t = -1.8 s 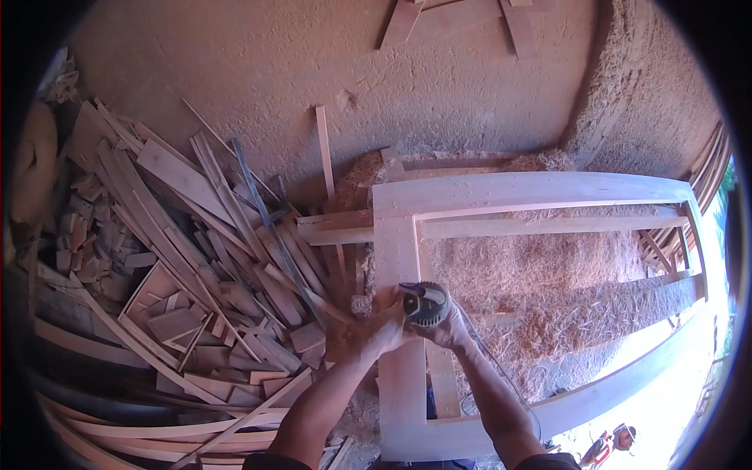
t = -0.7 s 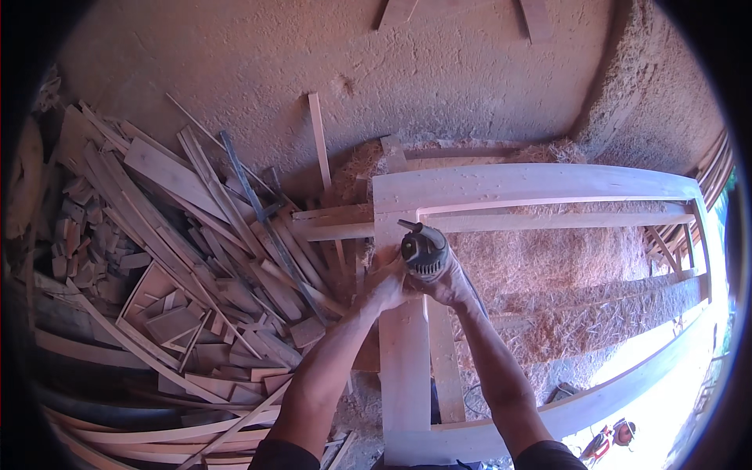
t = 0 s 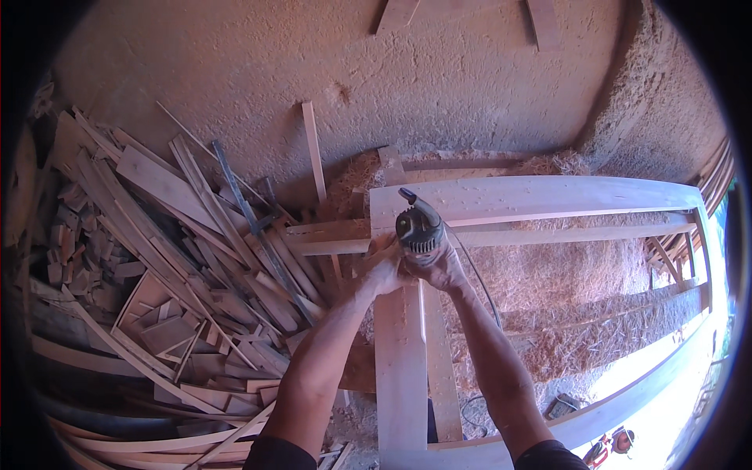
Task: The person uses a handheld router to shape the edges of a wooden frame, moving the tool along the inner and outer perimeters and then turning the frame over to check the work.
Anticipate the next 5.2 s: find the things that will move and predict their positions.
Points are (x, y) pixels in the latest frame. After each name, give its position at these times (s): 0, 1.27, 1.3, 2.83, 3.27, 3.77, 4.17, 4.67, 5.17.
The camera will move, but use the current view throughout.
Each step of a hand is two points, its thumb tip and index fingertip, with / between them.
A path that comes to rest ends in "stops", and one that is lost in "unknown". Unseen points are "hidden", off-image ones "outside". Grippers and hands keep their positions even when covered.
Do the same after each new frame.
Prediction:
handheld corded trim router: (421, 235) (416, 200) (417, 200) (430, 344) (426, 398) (424, 429) (424, 444) (422, 430) (422, 416)
left hand: (415, 281)/(416, 242) (410, 255)/(411, 210) (410, 255)/(411, 209) (422, 350)/(427, 337) (412, 389)/(422, 374) (419, 432)/(410, 397) (416, 439)/(409, 413) (408, 418)/(409, 395) (404, 403)/(418, 384)
right hand: (402, 264)/(412, 228) (402, 227)/(409, 199) (402, 227)/(410, 198) (410, 375)/(423, 325) (412, 423)/(417, 388) (412, 450)/(420, 426) (414, 463)/(421, 435) (411, 449)/(420, 420) (412, 433)/(421, 403)

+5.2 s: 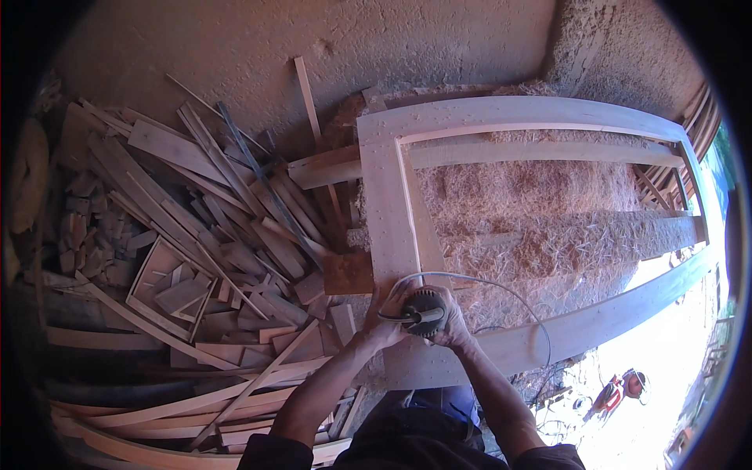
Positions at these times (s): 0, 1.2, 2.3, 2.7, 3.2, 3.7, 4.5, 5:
handheld corded trim router: (423, 314) (423, 276) (411, 218) (416, 201) (429, 316) (556, 388) (455, 287) (434, 291)
left hand: (404, 302)/(417, 287) (406, 262)/(412, 213) (402, 153)/(433, 137) (396, 157)/(420, 138) (390, 216)/(408, 199) (336, 395)/(343, 381) (510, 398)/(500, 395) (449, 337)/(407, 331)
right hand: (413, 329)/(419, 294) (409, 291)/(415, 260) (396, 234)/(401, 199) (400, 226)/(407, 191) (409, 354)/(431, 321) (529, 411)/(564, 390) (454, 327)/(438, 298) (437, 327)/(419, 308)

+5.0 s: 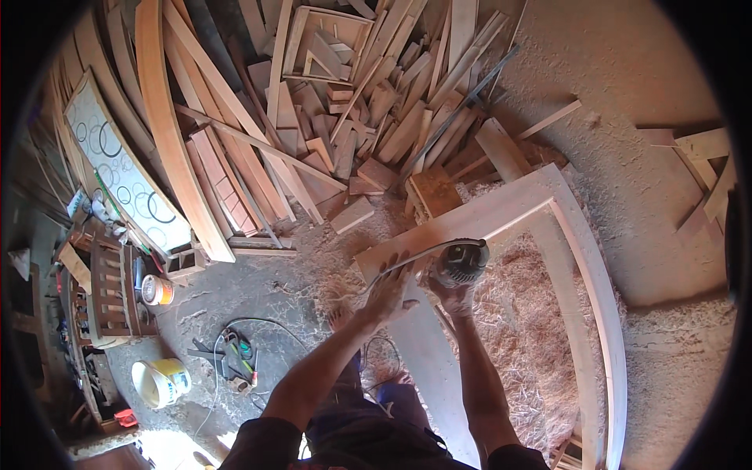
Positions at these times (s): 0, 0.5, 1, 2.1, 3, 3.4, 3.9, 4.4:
handheld corded trim router: (459, 264) (428, 260) (425, 265) (452, 349) (420, 287) (416, 272) (400, 257) (402, 257)
left hand: (414, 299)/(412, 256) (407, 288)/(405, 247) (414, 301)/(403, 260) (432, 365)/(429, 335) (422, 314)/(413, 282) (427, 303)/(413, 269) (402, 289)/(397, 263) (399, 277)/(397, 251)
right hand: (426, 281)/(440, 257) (406, 284)/(417, 250) (407, 296)/(406, 265) (436, 373)/(439, 333) (409, 313)/(409, 276) (402, 296)/(406, 261) (389, 285)/(397, 248) (389, 279)/(406, 249)

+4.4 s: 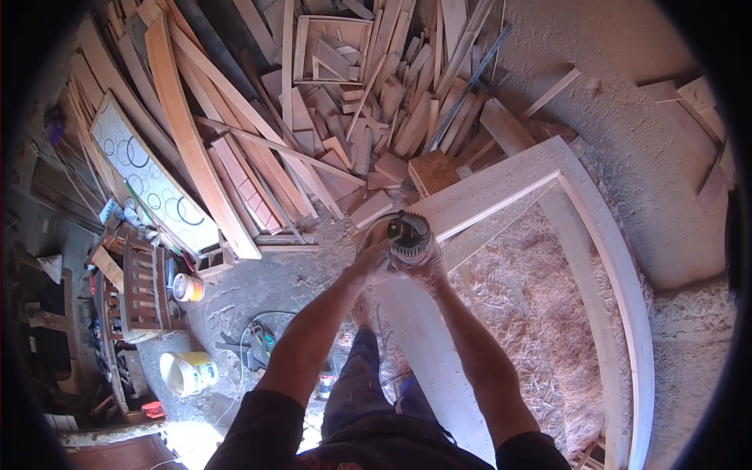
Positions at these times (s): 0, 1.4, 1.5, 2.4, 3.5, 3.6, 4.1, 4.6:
handheld corded trim router: (409, 240) (413, 248) (414, 245) (422, 259) (472, 357) (475, 368) (496, 419) (522, 456)
left hand: (408, 260)/(407, 235) (413, 282)/(410, 245) (405, 280)/(410, 245) (424, 295)/(415, 257) (462, 379)/(460, 352) (464, 387)/(464, 362) (481, 431)/(478, 406) (498, 462)/(498, 448)
right hand: (393, 260)/(411, 230) (395, 269)/(413, 235) (396, 264)/(415, 233) (410, 290)/(416, 255) (459, 388)/(463, 348) (463, 399)/(468, 359) (479, 445)/(488, 416) (500, 467)/(501, 454)

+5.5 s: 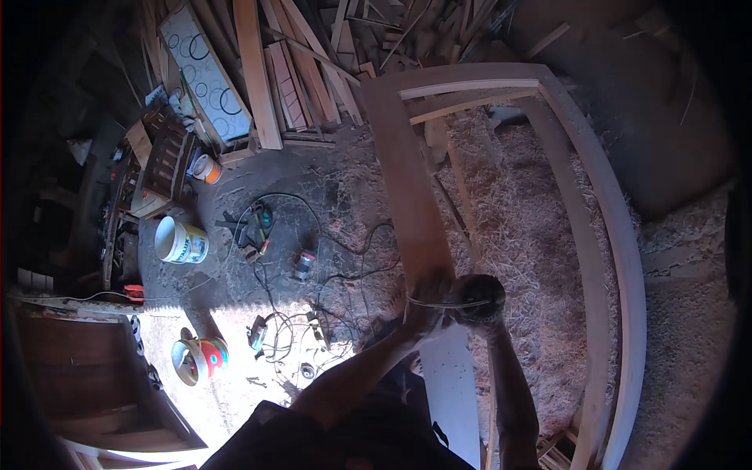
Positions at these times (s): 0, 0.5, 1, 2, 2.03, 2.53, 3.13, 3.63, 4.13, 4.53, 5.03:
handheld corded trim router: (475, 301) (463, 247) (448, 202) (413, 130) (412, 129) (459, 274) (421, 149) (444, 249) (455, 316) (463, 350) (470, 406)
left hand: (446, 318)/(449, 278) (441, 272)/(440, 237) (428, 232)/(425, 193) (416, 180)/(413, 150) (415, 180)/(413, 150) (436, 289)/(438, 248) (419, 197)/(415, 167) (441, 288)/(439, 250) (452, 344)/(452, 306) (453, 374)/(456, 346) (457, 415)/(457, 387)
right hand: (449, 313)/(454, 285) (438, 265)/(441, 235) (425, 224)/(432, 193) (402, 155)/(415, 126) (402, 157)/(416, 126) (433, 286)/(446, 247) (406, 178)/(419, 144) (431, 285)/(447, 241) (445, 350)/(463, 306) (452, 386)/(471, 353) (458, 440)/(477, 412)

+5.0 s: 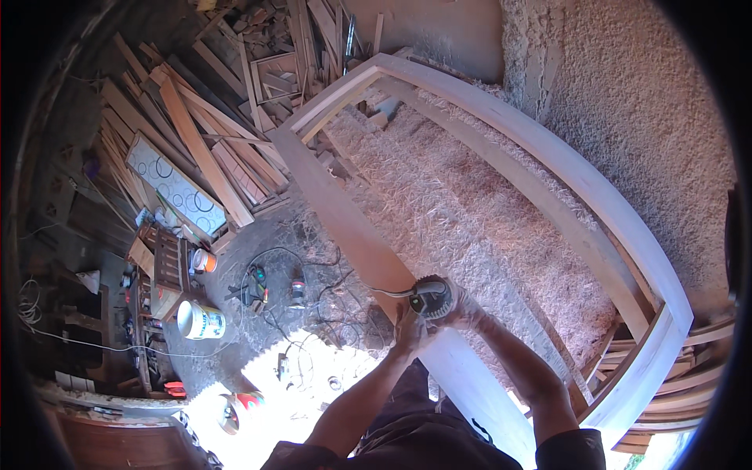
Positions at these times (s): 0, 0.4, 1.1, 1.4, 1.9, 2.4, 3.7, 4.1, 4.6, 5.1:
handheld corded trim router: (434, 298) (468, 346) (448, 326) (433, 306) (410, 276) (385, 245) (413, 277) (447, 312) (467, 334) (497, 368)
left hand: (439, 323)/(428, 299) (465, 360)/(454, 333) (453, 342)/(442, 320) (440, 327)/(428, 301) (418, 301)/(408, 280) (401, 275)/(388, 250) (426, 304)/(419, 283) (455, 335)/(445, 310) (477, 361)/(459, 329) (502, 387)/(484, 358)
right hand: (429, 325)/(426, 287) (458, 372)/(458, 334) (443, 348)/(439, 316) (430, 331)/(421, 291) (406, 296)/(402, 261) (382, 267)/(383, 235) (413, 308)/(413, 268) (440, 343)/(438, 297) (461, 364)/(459, 321) (490, 400)/(489, 360)

